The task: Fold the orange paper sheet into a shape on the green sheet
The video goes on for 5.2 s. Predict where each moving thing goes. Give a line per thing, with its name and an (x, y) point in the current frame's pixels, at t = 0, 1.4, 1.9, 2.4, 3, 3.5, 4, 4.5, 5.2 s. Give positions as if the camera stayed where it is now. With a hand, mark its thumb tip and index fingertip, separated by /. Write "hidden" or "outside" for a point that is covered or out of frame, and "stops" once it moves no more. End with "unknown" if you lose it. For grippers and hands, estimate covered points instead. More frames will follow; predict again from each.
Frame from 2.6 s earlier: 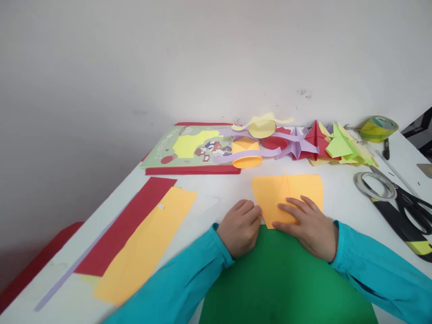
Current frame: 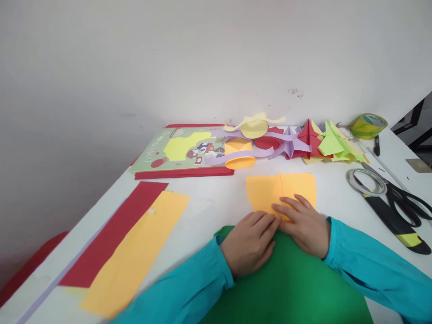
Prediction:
left hand: (275, 241)/(283, 223) (291, 243)/(296, 223) (289, 242)/(296, 224) (290, 241)/(295, 224) (291, 241)/(295, 224) (290, 240)/(294, 223) stops
right hand: (283, 230)/(272, 224) (315, 221)/(306, 223) (319, 203)/(310, 207) (324, 194)/(309, 190) (325, 191)/(311, 184) (320, 200)/(311, 203) (314, 219)/(311, 227) (312, 225)/(312, 231) (312, 222)/(312, 229)

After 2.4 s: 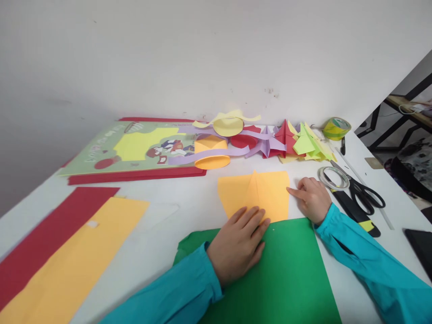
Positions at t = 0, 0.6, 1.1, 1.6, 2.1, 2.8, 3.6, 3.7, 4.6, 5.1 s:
right hand: (299, 191)/(285, 189) (299, 189)/(287, 183) (294, 197)/(286, 201) (288, 216)/(286, 225) (285, 222)/(286, 228) (286, 220)/(286, 226) (285, 219)/(283, 222) (286, 216)/(285, 221) (295, 196)/(284, 194) (296, 195)/(285, 187)

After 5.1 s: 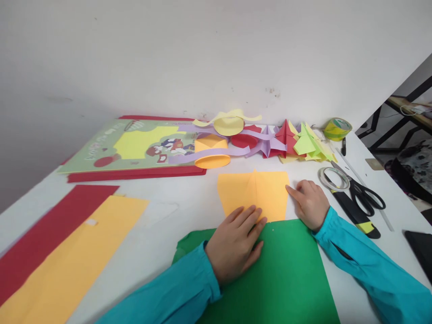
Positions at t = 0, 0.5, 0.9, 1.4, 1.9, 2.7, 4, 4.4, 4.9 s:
right hand: (296, 195)/(285, 188) (296, 194)/(286, 186) (295, 197)/(284, 192) (288, 208)/(273, 205) (287, 206)/(276, 204) (281, 213)/(279, 189) (284, 202)/(286, 194) (284, 198)/(287, 186) (285, 197)/(286, 185)

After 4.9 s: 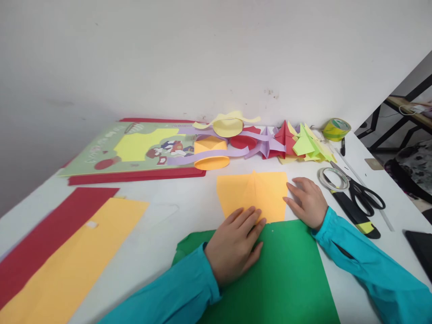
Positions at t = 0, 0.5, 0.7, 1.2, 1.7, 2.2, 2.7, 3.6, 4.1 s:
right hand: (285, 198)/(286, 185) (286, 198)/(284, 195) (286, 200)/(282, 200) (286, 200)/(285, 206) (289, 194)/(285, 193) (289, 192)/(286, 184) (288, 195)/(286, 190) (280, 225)/(280, 219) (278, 223)/(275, 209)

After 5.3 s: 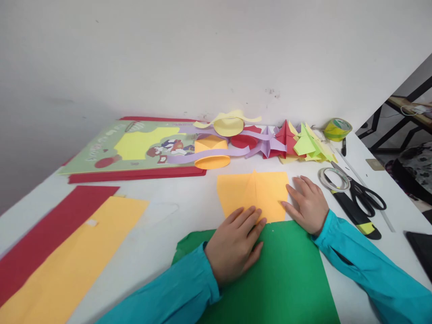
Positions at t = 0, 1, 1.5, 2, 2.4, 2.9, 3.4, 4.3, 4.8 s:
right hand: (282, 202)/(286, 186) (279, 217)/(279, 203) (279, 222)/(272, 207) (275, 234)/(267, 221) (272, 240)/(265, 226) (270, 236)/(262, 224) (272, 233)/(265, 225) (274, 230)/(267, 225) (275, 230)/(268, 224)

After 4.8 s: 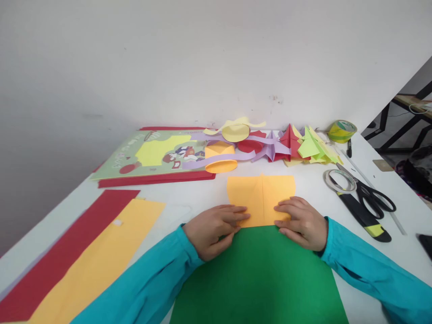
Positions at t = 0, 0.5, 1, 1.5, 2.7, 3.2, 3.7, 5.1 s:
left hand: (233, 233)/(241, 238) (229, 231)/(238, 238) (230, 233)/(237, 239) (236, 235)/(250, 229) (284, 205)/(268, 185) (282, 195)/(268, 178) (279, 195)/(267, 179) (277, 196)/(270, 184)
right hand: (281, 231)/(274, 225) (281, 230)/(275, 226) (281, 230)/(275, 226) (281, 230)/(274, 226) (279, 244)/(270, 229) stops

